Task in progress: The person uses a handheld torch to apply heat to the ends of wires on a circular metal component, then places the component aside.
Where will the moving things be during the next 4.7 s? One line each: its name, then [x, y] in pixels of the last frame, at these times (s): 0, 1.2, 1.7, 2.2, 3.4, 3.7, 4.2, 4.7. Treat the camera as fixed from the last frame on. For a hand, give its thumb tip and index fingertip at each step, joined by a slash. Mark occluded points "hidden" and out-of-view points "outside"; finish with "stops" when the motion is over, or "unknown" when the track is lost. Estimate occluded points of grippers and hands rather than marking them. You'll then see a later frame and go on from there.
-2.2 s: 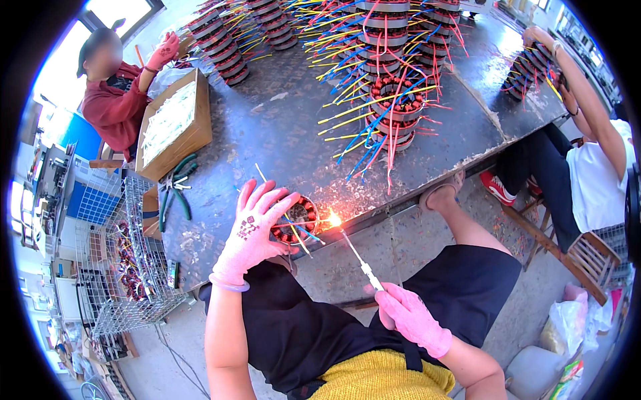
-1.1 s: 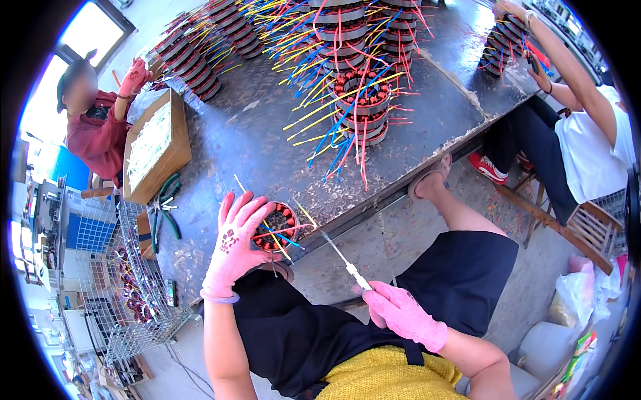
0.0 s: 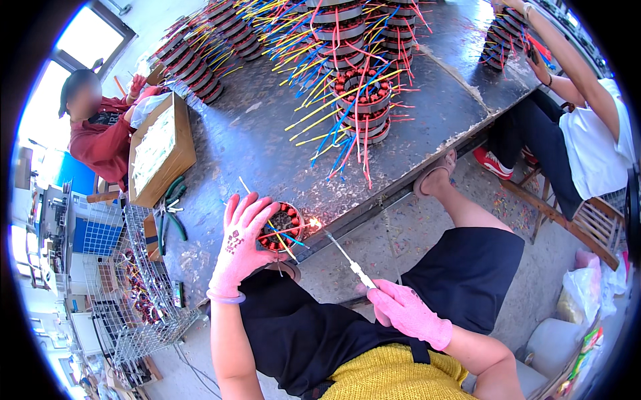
handheld gas torch: [364, 277] [363, 277] [364, 276] [362, 277] [438, 256] [445, 244] [461, 245] [390, 278]
circular stator with colored wires: [279, 226] [278, 227] hidden hidden [235, 148] stops
circular stator with colored wires: [363, 90] [363, 90] [363, 90] [363, 90] [363, 90] [363, 90] [356, 86] [267, 224]
right hand: [371, 293]/[360, 295] [371, 292]/[362, 298] [371, 292]/[362, 296] [370, 292]/[359, 294] [440, 272]/[438, 290] [450, 261]/[432, 255] [466, 262]/[444, 256] [399, 298]/[384, 291]

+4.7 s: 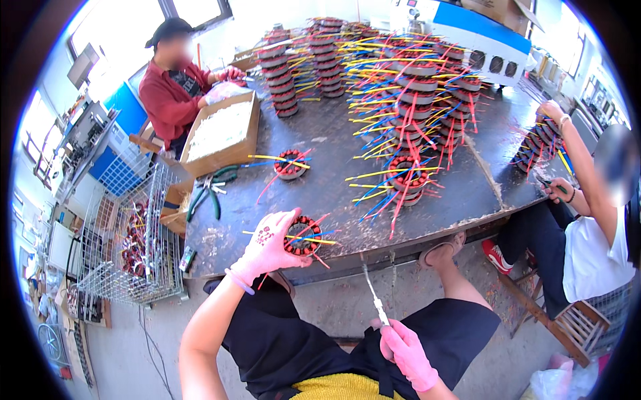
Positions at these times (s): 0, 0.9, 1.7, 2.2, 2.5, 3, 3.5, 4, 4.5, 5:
handheld gas torch: [382, 313] [366, 316] [363, 319] [368, 320] [376, 316] [376, 315] [374, 315] [362, 315] [357, 318] [353, 318]
left hand: [307, 262]/[297, 210] [312, 267]/[306, 211] [293, 269]/[272, 231] [276, 303]/[244, 284] [186, 317]/[184, 312] [229, 367]/[225, 377] [187, 359]/[169, 355] [296, 266]/[292, 217] [306, 266]/[306, 218] [300, 266]/[305, 219]
right hand: [384, 330]/[372, 324] [368, 330]/[359, 328] [367, 333]/[356, 331] [372, 335]/[361, 331] [381, 331]/[369, 330] [382, 327]/[368, 327] [380, 329]/[366, 329] [365, 330]/[355, 326] [362, 332]/[351, 329] [357, 332]/[346, 331]

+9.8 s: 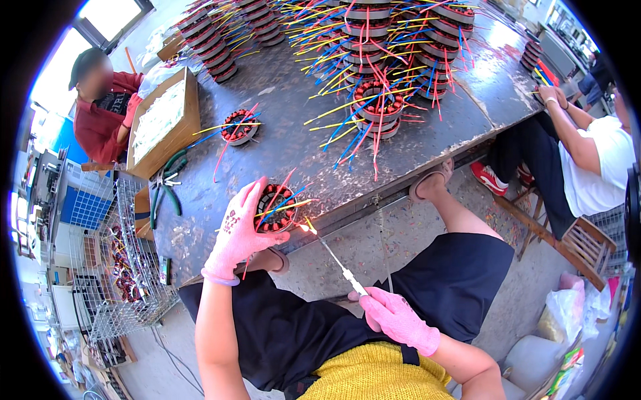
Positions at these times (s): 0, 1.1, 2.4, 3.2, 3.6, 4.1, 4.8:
circular stator with colored wires: [272, 209] [273, 209] [275, 209] [251, 202] [250, 203] [250, 203] [256, 204]
left hand: [281, 236]/[263, 178] [282, 237]/[262, 179] [282, 236]/[264, 178] [273, 220]/[224, 176] [273, 221]/[225, 176] [274, 222]/[225, 177] [277, 231]/[241, 174]

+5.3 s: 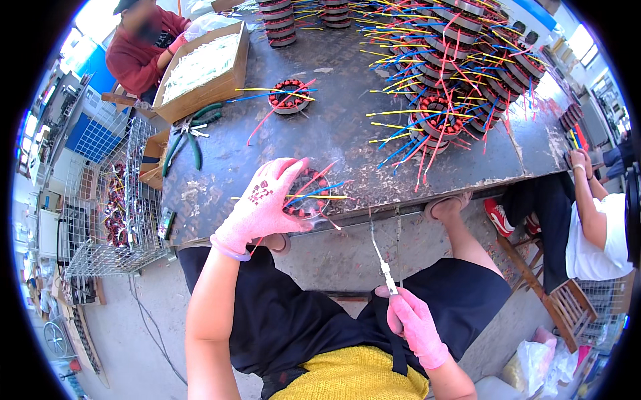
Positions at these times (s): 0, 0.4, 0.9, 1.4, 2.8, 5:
handheld gas torch: [390, 281] [405, 273] [404, 273] [380, 278] [370, 275] [368, 275]
left hand: [306, 224]/[308, 162] [316, 230]/[307, 160] [315, 234]/[308, 166] [300, 223]/[308, 162] stops
right hand: [393, 298]/[378, 293] [408, 289]/[392, 285] [408, 287]/[391, 285] [384, 297]/[371, 290] [377, 294]/[362, 288] [372, 294]/[359, 286]

